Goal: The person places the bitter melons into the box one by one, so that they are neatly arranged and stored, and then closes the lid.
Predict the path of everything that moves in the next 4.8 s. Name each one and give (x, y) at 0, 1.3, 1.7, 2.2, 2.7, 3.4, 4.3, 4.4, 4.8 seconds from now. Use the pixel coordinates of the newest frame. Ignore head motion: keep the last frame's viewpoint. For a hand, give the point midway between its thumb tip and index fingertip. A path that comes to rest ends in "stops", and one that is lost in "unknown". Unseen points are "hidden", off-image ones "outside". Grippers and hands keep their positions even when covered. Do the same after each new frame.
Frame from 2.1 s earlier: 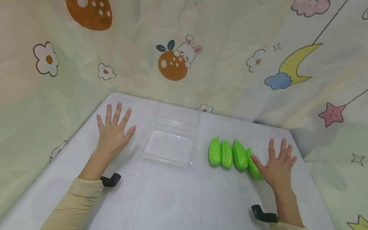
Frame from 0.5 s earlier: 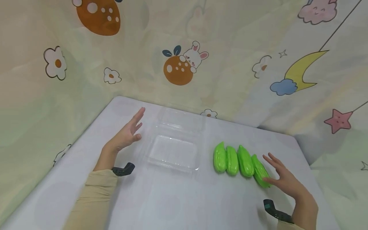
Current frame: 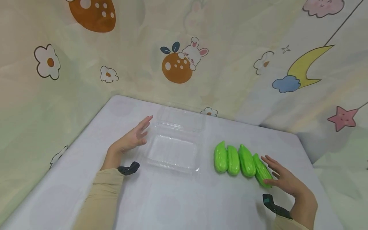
green bitter melon: (262, 172) (262, 172) (262, 172) (261, 170) (261, 170) (264, 169) (264, 167) (264, 166) (264, 163)
left hand: (150, 129) (154, 137) stops

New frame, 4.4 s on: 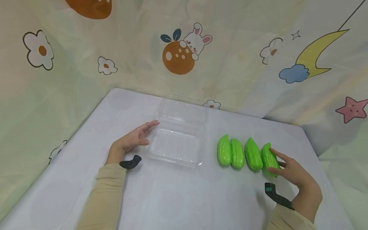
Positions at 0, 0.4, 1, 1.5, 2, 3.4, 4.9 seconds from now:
green bitter melon: (270, 160) (269, 157) (269, 155) (267, 153) (265, 151) (224, 137) (180, 135)

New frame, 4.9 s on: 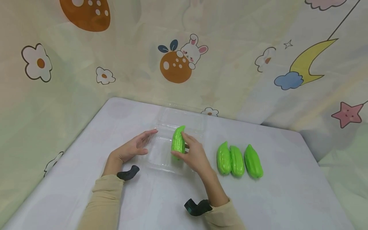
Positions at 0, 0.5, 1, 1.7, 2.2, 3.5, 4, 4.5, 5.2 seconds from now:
green bitter melon: (178, 143) (171, 143) (165, 145) (160, 148) (159, 148) (156, 148) stops
right hand: (178, 142) (171, 142) (165, 143) (160, 146) (158, 147) (157, 150) stops

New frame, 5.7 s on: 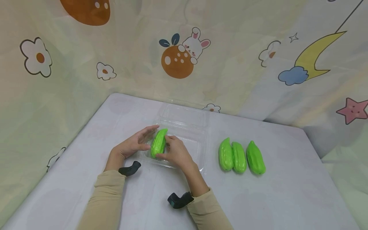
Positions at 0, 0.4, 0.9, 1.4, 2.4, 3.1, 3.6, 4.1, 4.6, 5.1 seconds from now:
right hand: (160, 146) (161, 146) (164, 145) (173, 141) (211, 134) (251, 141) (264, 153) (267, 158) (263, 161) (262, 162)

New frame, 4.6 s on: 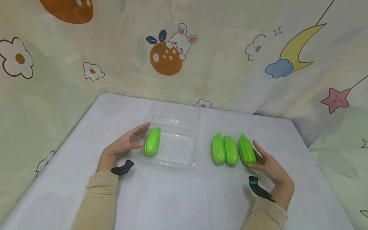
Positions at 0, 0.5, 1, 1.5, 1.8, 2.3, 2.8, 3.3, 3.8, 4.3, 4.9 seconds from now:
green bitter melon: (247, 151) (247, 151) (246, 151) (246, 151) (246, 150) (246, 150) (247, 149) (247, 148) (246, 145) (242, 141) (239, 138)
right hand: (253, 154) (252, 154) (251, 154) (251, 154) (251, 153) (251, 153) (251, 152) (251, 151) (250, 148) (246, 145) (243, 142)

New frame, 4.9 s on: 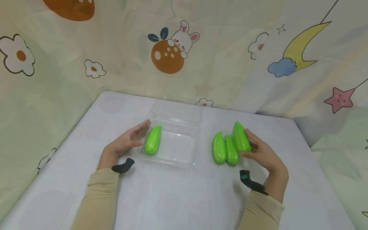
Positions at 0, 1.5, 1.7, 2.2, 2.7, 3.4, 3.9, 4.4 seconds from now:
green bitter melon: (241, 137) (224, 132) (222, 132) (216, 131) (210, 131) (204, 131) (202, 131) (198, 132)
right hand: (244, 141) (226, 136) (224, 135) (218, 135) (211, 135) (205, 135) (203, 136) (200, 136)

